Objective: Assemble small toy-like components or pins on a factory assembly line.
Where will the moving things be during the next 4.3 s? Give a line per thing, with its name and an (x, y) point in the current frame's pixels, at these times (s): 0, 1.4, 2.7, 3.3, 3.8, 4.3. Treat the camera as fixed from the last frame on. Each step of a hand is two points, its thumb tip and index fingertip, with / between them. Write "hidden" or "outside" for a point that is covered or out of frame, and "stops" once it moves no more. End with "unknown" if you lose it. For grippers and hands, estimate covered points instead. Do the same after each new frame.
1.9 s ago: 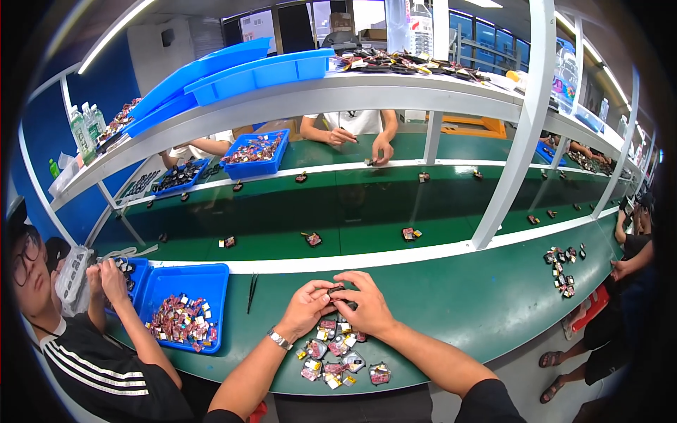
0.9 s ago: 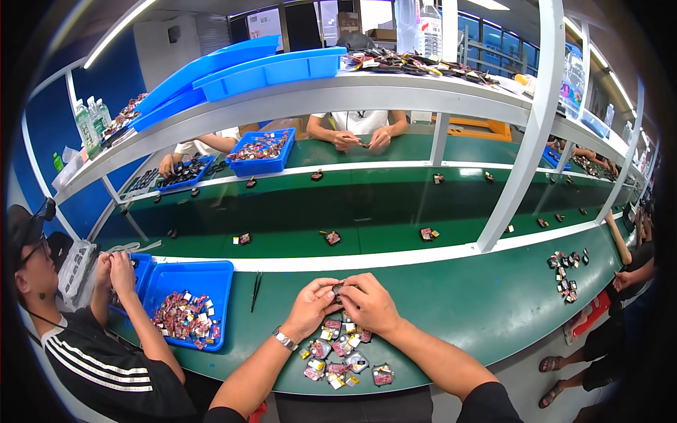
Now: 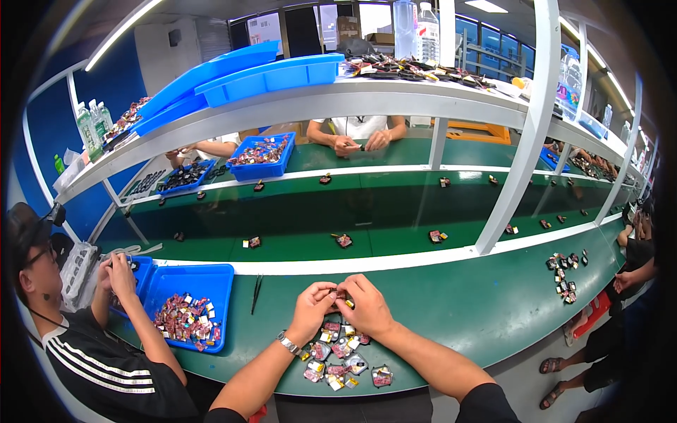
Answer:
black module with red circuit board: (341, 296) (426, 235) stops
black module with red circuit board: (344, 240) (355, 252) (340, 298) stops
right hand: (341, 298)/(342, 291) (356, 263)/(361, 242) (348, 304)/(347, 301) (345, 306)/(343, 301) (343, 306)/(338, 298) (349, 299)/(344, 293)

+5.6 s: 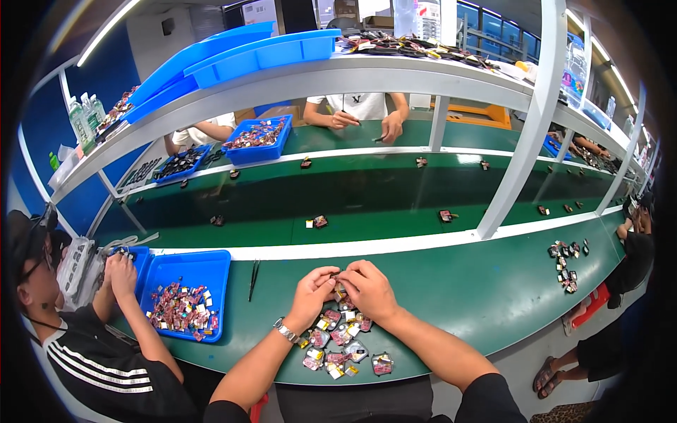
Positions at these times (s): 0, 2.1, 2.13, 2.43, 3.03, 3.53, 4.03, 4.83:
black module with red circuit board: (338, 283) (438, 216) stops
black module with red circuit board: (319, 222) (341, 289) (339, 291) (336, 284) (339, 284) stops
right hand: (344, 281)/(344, 275) (353, 295)/(339, 262) (353, 296)/(339, 265) (347, 290)/(341, 280) (346, 291)/(345, 288) (342, 289)/(341, 284) (342, 289)/(338, 282) (344, 285)/(338, 276)

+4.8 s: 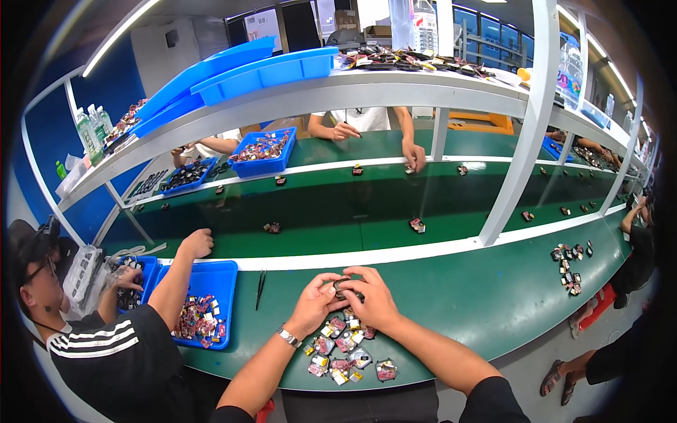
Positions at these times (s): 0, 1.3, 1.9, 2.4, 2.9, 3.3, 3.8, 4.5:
black module with red circuit board: (342, 289) (341, 289) (364, 228) stops
black module with red circuit board: hidden hidden (374, 301) (373, 299) (367, 299) (342, 301) (338, 293) (339, 291)
left hand: (333, 287)/(337, 278) (335, 286)/(337, 280) (318, 276)/(321, 268) (329, 284)/(332, 277) (337, 291)/(342, 282) (337, 291)/(345, 284) (333, 292)/(336, 281) (331, 288)/(337, 278)
right hand: (347, 294)/(341, 285) (345, 287)/(344, 278) (371, 223)/(376, 220) (377, 296)/(372, 282) (372, 298)/(367, 283) (355, 301)/(346, 295) (350, 301)/(342, 290) (347, 298)/(343, 292)

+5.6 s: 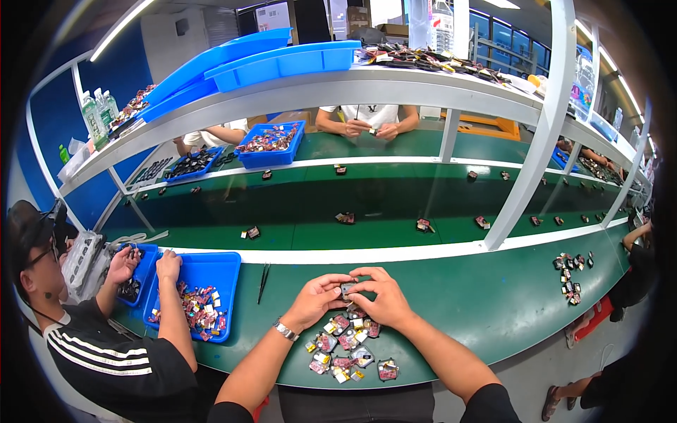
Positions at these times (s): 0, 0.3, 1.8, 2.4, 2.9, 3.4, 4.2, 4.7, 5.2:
black module with red circuit board: (348, 290) (347, 289) (345, 285) (345, 284) (346, 287) (340, 281) (382, 231) stops
black module with red circuit board: (345, 218) (345, 218) (345, 218) (345, 218) (345, 218) (345, 218) (399, 215) (354, 306) (352, 296)
left hand: (339, 289)/(349, 278) (339, 289)/(350, 278) (339, 287)/(345, 275) (339, 286)/(345, 274) (340, 287)/(345, 275) (335, 284)/(341, 270) (335, 280)/(340, 269) (349, 293)/(356, 285) (349, 298)/(355, 274)
right hand: (353, 298)/(351, 292) (351, 297)/(348, 290) (349, 296)/(346, 285) (350, 292)/(351, 283) (350, 291)/(349, 282) (342, 292)/(343, 277) (404, 218)/(410, 212) (371, 299)/(369, 283) (362, 298)/(359, 292)

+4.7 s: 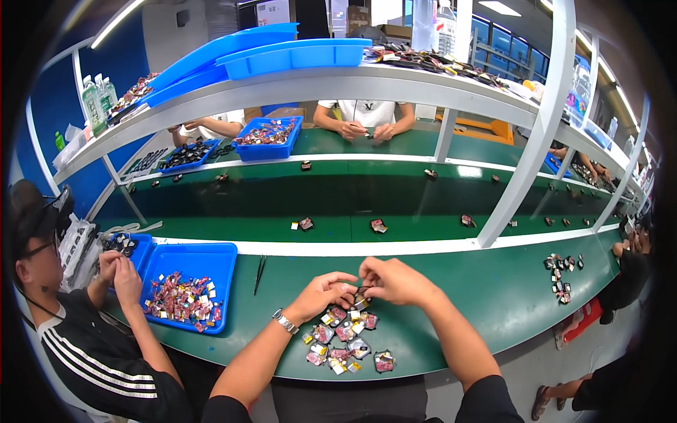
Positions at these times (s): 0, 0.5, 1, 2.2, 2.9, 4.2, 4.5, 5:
black module with red circuit board: (361, 293) (361, 281) (363, 280) (363, 278) (362, 276) (360, 278) (363, 277) (342, 235)
left hand: (345, 287)/(353, 279) (346, 292)/(352, 268) (345, 292)/(351, 277) (339, 286)/(346, 274) (337, 285)/(343, 275) (339, 284)/(344, 273) (339, 280)/(342, 274) (318, 267)/(318, 257)
right hand: (367, 293)/(366, 277) (359, 291)/(356, 285) (357, 296)/(355, 290) (351, 291)/(349, 285) (350, 293)/(344, 284) (349, 285)/(348, 279) (347, 285)/(347, 277) (340, 232)/(343, 228)

